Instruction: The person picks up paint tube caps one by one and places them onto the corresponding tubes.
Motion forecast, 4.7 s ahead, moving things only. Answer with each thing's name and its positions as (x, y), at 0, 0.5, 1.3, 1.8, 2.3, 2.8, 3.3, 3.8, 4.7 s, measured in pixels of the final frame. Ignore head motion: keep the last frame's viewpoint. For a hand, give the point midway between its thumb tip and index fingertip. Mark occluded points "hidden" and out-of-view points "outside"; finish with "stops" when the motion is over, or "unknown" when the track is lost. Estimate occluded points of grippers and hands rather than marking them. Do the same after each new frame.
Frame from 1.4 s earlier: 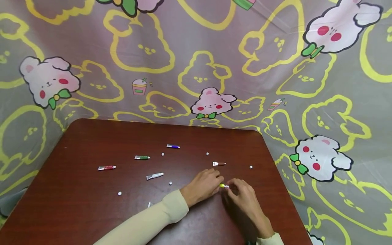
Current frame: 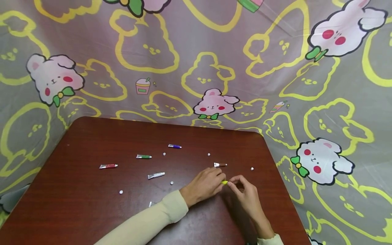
yellow paint tube: (224, 182) (225, 182) (225, 181) (226, 181) (227, 183) (228, 184) (217, 177) (211, 176) (208, 177)
small white cap: (228, 182) (230, 182) (230, 182) (232, 182) (233, 183) (232, 183) (222, 178) (215, 176) (212, 178)
left hand: (222, 183) (223, 183) (224, 182) (226, 183) (226, 184) (226, 184) (216, 177) (210, 174) (207, 176)
right hand: (229, 183) (230, 183) (229, 182) (232, 183) (233, 185) (233, 184) (235, 182) (240, 181) (250, 175)

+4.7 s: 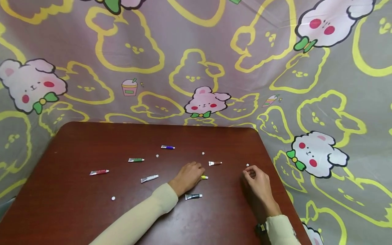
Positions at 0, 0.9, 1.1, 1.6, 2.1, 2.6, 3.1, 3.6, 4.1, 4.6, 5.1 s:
reddish-brown paint tube: (215, 163) (215, 163) (218, 164) (217, 164) (218, 165) (218, 167) (215, 166) (214, 169) stops
small white cap: (247, 165) (248, 165) (248, 166) hidden hidden hidden hidden (234, 168) (224, 171) (219, 171) (218, 171)
left hand: (202, 176) (213, 167) (214, 165) (214, 163) (214, 164) (215, 164) (212, 164) (210, 167) (209, 169) stops
right hand: (245, 172) (249, 165) (250, 165) (250, 164) (248, 166) (248, 168) (243, 167) (233, 169) (224, 172) (218, 173) (218, 172)

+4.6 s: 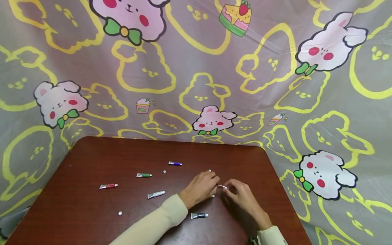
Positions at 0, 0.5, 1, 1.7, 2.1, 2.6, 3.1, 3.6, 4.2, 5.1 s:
reddish-brown paint tube: (220, 186) (220, 187) (220, 188) (219, 183) (221, 183) (220, 183) (219, 183) (220, 182) (206, 180) (191, 182)
small white cap: (225, 187) (225, 187) (224, 187) (224, 183) (226, 182) (225, 183) (224, 182) (225, 181) (212, 179) (197, 181)
left hand: (216, 186) (216, 186) (217, 188) (218, 184) (218, 184) (218, 184) (217, 184) (217, 184) (204, 181) (190, 180)
right hand: (225, 190) (224, 189) (224, 189) (225, 183) (226, 184) (225, 182) (224, 184) (224, 184) (218, 179) (208, 171)

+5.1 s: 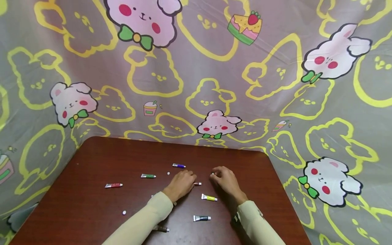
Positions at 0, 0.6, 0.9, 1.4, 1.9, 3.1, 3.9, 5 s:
blue paint tube: (179, 166) (179, 166) (180, 166) (182, 166) (182, 165) (185, 181) stops
small white cap: (213, 174) (212, 174) (210, 175) (205, 176) (201, 177) (194, 183) stops
left hand: (193, 183) (192, 183) (186, 173) (182, 165) (181, 165) (184, 181) (187, 184) (190, 183)
right hand: (212, 174) (210, 175) (210, 176) (206, 177) (200, 178) (193, 184) stops

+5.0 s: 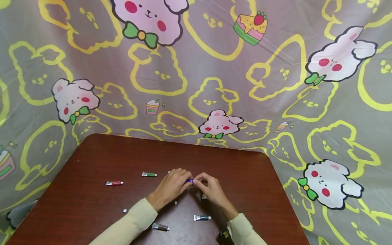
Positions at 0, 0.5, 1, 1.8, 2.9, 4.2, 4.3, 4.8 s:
blue paint tube: (189, 181) (190, 182) (189, 181) (179, 180) (141, 166) (123, 170) stops
small white cap: (194, 180) (195, 181) (194, 181) (184, 180) (144, 166) (130, 168) stops
left hand: (191, 183) (192, 182) (191, 183) (180, 181) (140, 168) (115, 175) (114, 177) (118, 187)
right hand: (194, 182) (195, 178) (193, 182) (186, 184) (173, 202) (172, 205) stops

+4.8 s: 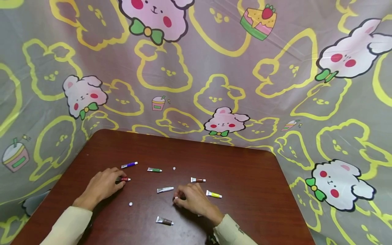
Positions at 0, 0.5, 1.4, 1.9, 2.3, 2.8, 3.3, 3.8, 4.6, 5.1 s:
red paint tube: (123, 179) (126, 186) (149, 206) (156, 210) (155, 210) (157, 207) (157, 207) (157, 207) (158, 205) (158, 204)
small white cap: (176, 198) (172, 199) (167, 203) (164, 207) (161, 209) (161, 205) stops
left hand: (124, 181) (127, 186) (149, 206) (155, 209) (154, 210) (156, 208) (158, 207) stops
right hand: (175, 200) (170, 201) (165, 205) (163, 208) (160, 210) (161, 206) stops

